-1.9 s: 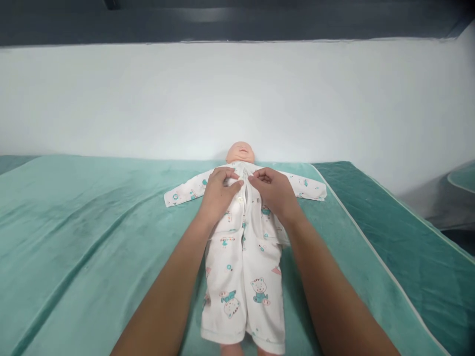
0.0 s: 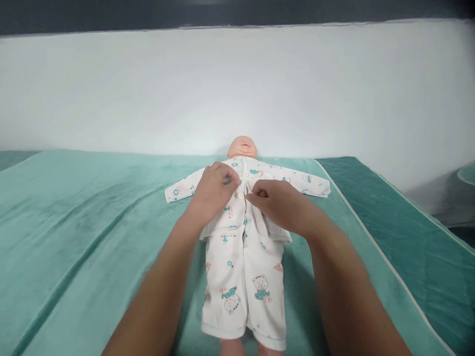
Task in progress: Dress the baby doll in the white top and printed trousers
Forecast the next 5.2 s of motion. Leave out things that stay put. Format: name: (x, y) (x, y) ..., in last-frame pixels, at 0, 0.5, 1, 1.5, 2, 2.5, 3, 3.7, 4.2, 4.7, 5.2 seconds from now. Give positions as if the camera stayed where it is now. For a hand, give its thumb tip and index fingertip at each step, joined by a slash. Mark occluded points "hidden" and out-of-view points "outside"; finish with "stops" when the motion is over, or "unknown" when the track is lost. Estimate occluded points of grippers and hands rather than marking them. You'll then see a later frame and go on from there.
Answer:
left hand: (238, 182)/(240, 185) (245, 195)/(241, 201) (252, 184)/(247, 188) (252, 187)/(244, 190) (253, 187)/(244, 192) (244, 197)/(242, 190) (245, 195)/(243, 190) (238, 175)/(249, 160) (237, 173)/(246, 156) stops
right hand: (254, 197)/(268, 205) (243, 184)/(256, 200) (246, 179)/(258, 195) (244, 178)/(255, 196) (244, 174)/(255, 190) (243, 177)/(253, 192) (243, 176)/(251, 188) (251, 176)/(245, 168) (246, 172)/(243, 166) (244, 174)/(239, 166) (246, 170)/(242, 163)

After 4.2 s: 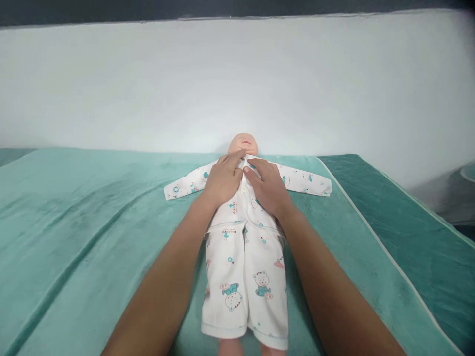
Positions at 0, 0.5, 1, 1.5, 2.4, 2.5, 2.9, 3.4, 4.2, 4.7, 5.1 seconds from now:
printed baby trousers: (245, 280) (245, 280) (245, 280) (245, 280) (245, 280) (245, 280) (245, 280) (245, 280) (251, 327) (246, 333) (245, 328)
left hand: (237, 170)/(247, 153) (236, 169)/(246, 155) (234, 170)/(245, 156) (234, 169)/(245, 156) (171, 195)/(173, 180) (168, 194)/(171, 180) (162, 195)/(168, 178) (176, 233)/(186, 212) (214, 335)/(215, 329) outside (209, 355)/outside
right hand: (247, 169)/(243, 163) (245, 170)/(239, 163) (246, 167)/(242, 160) (255, 166)/(247, 161) (314, 199)/(319, 186) (313, 198)/(318, 186) (313, 196)/(316, 184) (311, 232)/(320, 214) outside outside/(257, 349) outside

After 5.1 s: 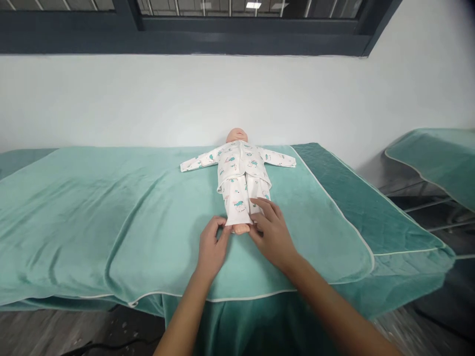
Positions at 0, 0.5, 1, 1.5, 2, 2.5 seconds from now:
left hand: (230, 224)/(231, 229) (231, 228)/(228, 222) (254, 224)/(256, 222) (246, 230)/(250, 223) (243, 227)/(241, 219) (245, 223)/(248, 224)
right hand: (251, 223)/(250, 226) (265, 229)/(267, 223) (267, 228)/(272, 231) stops

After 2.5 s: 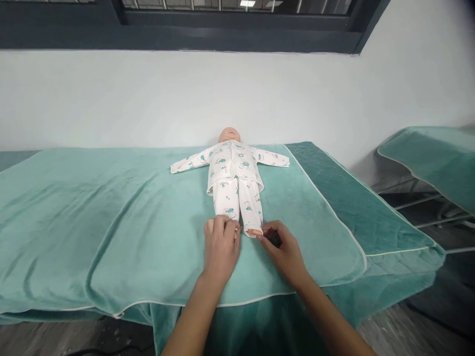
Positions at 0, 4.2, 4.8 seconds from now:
left hand: (235, 228)/(238, 229) (221, 280)/(222, 287) (229, 288)/(230, 294)

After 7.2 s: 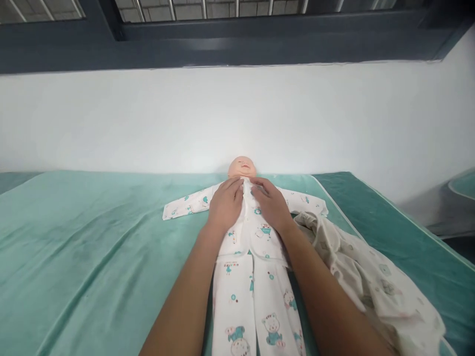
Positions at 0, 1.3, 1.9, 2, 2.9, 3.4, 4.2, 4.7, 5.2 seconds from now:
left hand: (241, 186)/(246, 179) (239, 187)/(251, 181) (240, 187)/(248, 179) (241, 186)/(247, 179) (241, 194)/(246, 192) (240, 201)/(245, 197) (237, 204)/(249, 196) (237, 206)/(250, 197) (237, 204)/(251, 200)
right hand: (252, 186)/(248, 180) (252, 188)/(249, 181) (251, 187)/(245, 178) (252, 188)/(245, 179) (256, 194)/(251, 183) (260, 199)/(249, 198) (263, 200)/(250, 199) (257, 200)/(245, 197) (258, 199)/(246, 197)

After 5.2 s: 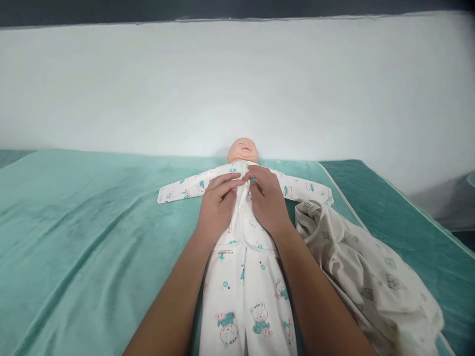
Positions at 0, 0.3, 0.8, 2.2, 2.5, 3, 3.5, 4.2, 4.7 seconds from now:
white printed baby top: (244, 208) (245, 207) (244, 208) (244, 207) (242, 206) (243, 204) (243, 204) (206, 204) (208, 205)
left hand: (233, 189)/(249, 185) (234, 191)/(252, 188) (242, 205)/(244, 208) (241, 200)/(228, 209) (219, 190)/(212, 197) (203, 182)/(207, 177) (206, 177)/(214, 171) (197, 179)/(199, 177) (194, 178)/(198, 174)
right hand: (256, 185)/(243, 182) (258, 187)/(249, 185) (259, 188)/(248, 193) (286, 187)/(281, 188) (285, 179)/(276, 172) (281, 192)/(267, 175) (272, 177)/(264, 170) (210, 182)/(210, 183) (209, 186)/(209, 181)

